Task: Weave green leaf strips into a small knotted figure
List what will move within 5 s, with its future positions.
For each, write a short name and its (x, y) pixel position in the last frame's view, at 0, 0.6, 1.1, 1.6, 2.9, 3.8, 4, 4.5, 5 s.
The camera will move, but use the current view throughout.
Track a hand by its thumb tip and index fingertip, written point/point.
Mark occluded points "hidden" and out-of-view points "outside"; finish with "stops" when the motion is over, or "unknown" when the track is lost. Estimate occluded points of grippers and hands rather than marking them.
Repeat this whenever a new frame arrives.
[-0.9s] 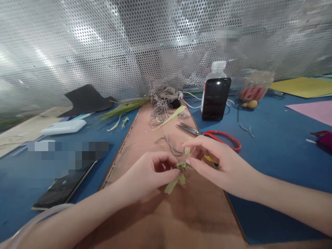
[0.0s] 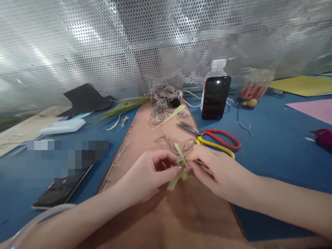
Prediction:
knotted green leaf figure: (182, 163) (182, 161) (182, 156) (181, 159) (181, 155) (173, 151) (176, 154) (179, 161) (180, 164)
left hand: (183, 168)/(185, 169) (184, 166)/(186, 167) (188, 163)/(184, 165) (184, 165)/(184, 166) (179, 157)/(168, 161) (175, 152)/(167, 156) (177, 156)/(167, 158) (182, 167)/(173, 168) (183, 170)/(175, 169)
right hand: (194, 161)/(192, 168) (192, 161)/(188, 162) (189, 184)/(177, 185) (188, 163)/(188, 166) (190, 164)/(187, 154) (191, 166)/(182, 163) (195, 167)/(185, 170) (192, 161)/(188, 167) (192, 163)/(187, 164)

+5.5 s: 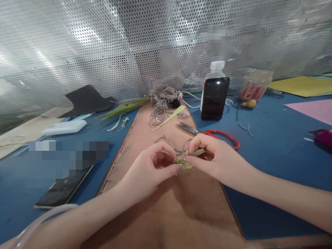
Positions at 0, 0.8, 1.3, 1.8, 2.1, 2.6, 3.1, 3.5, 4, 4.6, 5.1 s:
knotted green leaf figure: (181, 162) (179, 159) (178, 156) (179, 154) (178, 151) (180, 154) (180, 154) stops
left hand: (183, 166)/(177, 162) (182, 160)/(177, 159) (182, 158)/(173, 156) (180, 155)/(175, 153) (181, 155)/(176, 153) (180, 156)/(176, 154) (181, 156)/(176, 154) (180, 156)/(177, 151) (181, 158)/(181, 152) (181, 158)/(180, 151) (183, 161)/(182, 149)
right hand: (186, 157)/(191, 154) (186, 159)/(180, 159) (188, 159)/(185, 160) (188, 157)/(182, 156) (184, 155)/(182, 157) (188, 159)/(191, 160) (188, 158)/(191, 161) (186, 158)/(186, 162) (185, 157)/(188, 161) (186, 158)/(187, 159) (184, 157)/(186, 155)

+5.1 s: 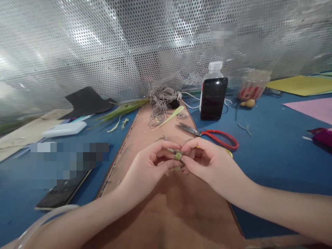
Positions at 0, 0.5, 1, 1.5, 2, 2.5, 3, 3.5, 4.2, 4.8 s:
knotted green leaf figure: (178, 156) (179, 159) (179, 160) (180, 160) (180, 160) (180, 159) (177, 157) (178, 157) (175, 154) (172, 150)
left hand: (182, 161)/(181, 149) (175, 152)/(178, 154) (176, 153)/(178, 155) (177, 156)/(180, 156) (177, 156)/(179, 155) (177, 156)/(179, 157) (174, 151)/(174, 152) (175, 152)/(173, 153) (171, 148)/(171, 149) (165, 146)/(166, 148)
right hand: (183, 157)/(185, 155) (183, 157)/(186, 153) (184, 157)/(187, 151) (184, 157)/(188, 152) (185, 158)/(188, 152) (185, 158)/(181, 146) (182, 156)/(179, 147) (182, 155)/(186, 152) (185, 158)/(178, 156) (185, 155)/(177, 147)

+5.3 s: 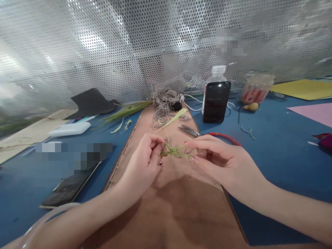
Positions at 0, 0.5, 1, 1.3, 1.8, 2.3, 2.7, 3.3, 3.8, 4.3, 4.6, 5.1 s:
knotted green leaf figure: (173, 151) (177, 160) (177, 160) (180, 160) (179, 154) (183, 161) (181, 166) (177, 162) (176, 159) (181, 158) (182, 157) (184, 161)
left hand: (162, 144)/(164, 146) (165, 151)/(169, 151) (167, 155)/(172, 157) (169, 157)/(173, 157) (166, 149)/(167, 150) (177, 153)/(178, 158) (175, 156)/(176, 164) (168, 152)/(169, 158) (165, 147)/(164, 155) (177, 154)/(175, 147) (176, 156)/(174, 142) (178, 161)/(175, 137)
right hand: (195, 158)/(185, 147) (182, 160)/(176, 150) (187, 152)/(188, 158) (188, 150)/(187, 156) (195, 148)/(193, 152) (191, 154)/(188, 158) (186, 164)/(189, 172) (184, 163)/(189, 171) (185, 162)/(192, 170) (186, 159)/(189, 166) (190, 155)/(194, 163) (182, 169)/(180, 162)

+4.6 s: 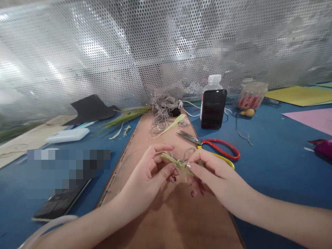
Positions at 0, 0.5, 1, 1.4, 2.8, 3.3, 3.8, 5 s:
knotted green leaf figure: (180, 165) (182, 169) (183, 168) (184, 167) (183, 167) (183, 174) (184, 169) (182, 165)
left hand: (174, 163)/(172, 150) (176, 169)/(173, 144) (176, 172)/(173, 142) (177, 176)/(174, 143) (171, 167)/(169, 140) (174, 170)/(178, 150) (178, 172)/(173, 141) (175, 167)/(171, 141)
right hand: (188, 163)/(192, 171) (180, 177)/(179, 170) (184, 172)/(186, 173) (184, 169)/(186, 170) (181, 179)/(177, 154) (183, 176)/(178, 173) (186, 172)/(179, 167) (194, 164)/(188, 167)

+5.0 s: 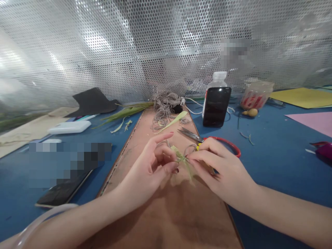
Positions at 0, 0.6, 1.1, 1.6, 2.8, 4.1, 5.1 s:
knotted green leaf figure: (183, 160) (182, 162) (182, 161) (181, 161) (187, 163) (180, 162) (186, 167)
left hand: (176, 162)/(173, 136) (182, 168)/(175, 140) (182, 164)/(176, 138) (183, 166)/(176, 138) (177, 159)/(170, 134) (181, 165)/(180, 144) (182, 165)/(177, 139)
right hand: (195, 160)/(189, 162) (193, 165)/(191, 170) (194, 165)/(193, 172) (191, 171)/(190, 166) (188, 163)/(188, 163) (191, 162)/(187, 167) (188, 170)/(185, 169)

